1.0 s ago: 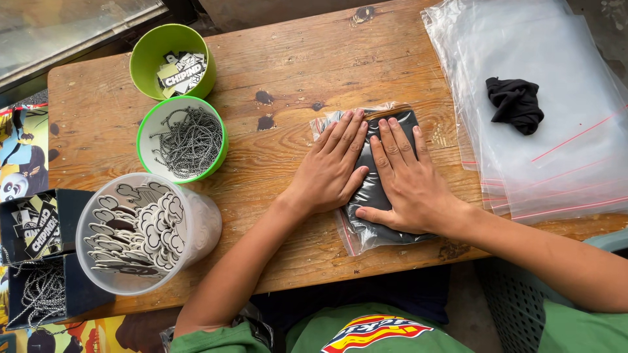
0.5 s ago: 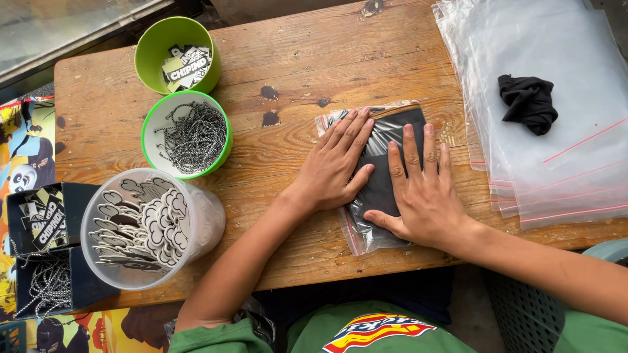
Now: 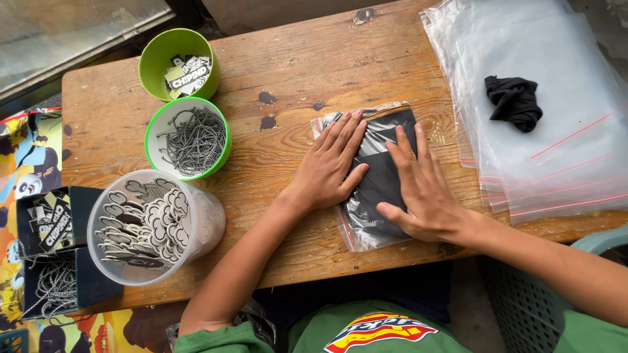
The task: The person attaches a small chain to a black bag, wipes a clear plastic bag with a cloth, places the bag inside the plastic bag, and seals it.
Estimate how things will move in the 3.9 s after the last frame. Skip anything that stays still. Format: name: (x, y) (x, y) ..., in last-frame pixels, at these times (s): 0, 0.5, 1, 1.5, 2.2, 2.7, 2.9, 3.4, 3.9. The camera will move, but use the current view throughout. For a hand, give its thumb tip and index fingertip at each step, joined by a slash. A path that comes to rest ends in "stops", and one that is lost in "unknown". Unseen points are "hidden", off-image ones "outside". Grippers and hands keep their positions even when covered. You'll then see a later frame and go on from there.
left hand: (369, 166)/(366, 122) (380, 224)/(365, 149) (376, 222)/(361, 147) (378, 220)/(363, 148) (380, 220)/(364, 149) (380, 222)/(364, 150) (380, 222)/(365, 150) (380, 221)/(367, 152) (319, 166)/(319, 160)
right hand: (377, 206)/(387, 144) (376, 161)/(378, 138) (314, 117)/(325, 122) (312, 121)/(328, 123) (312, 124)/(329, 128) (312, 128)/(331, 131) (313, 131)/(326, 136) (316, 135)/(329, 139) (323, 144)/(342, 98)

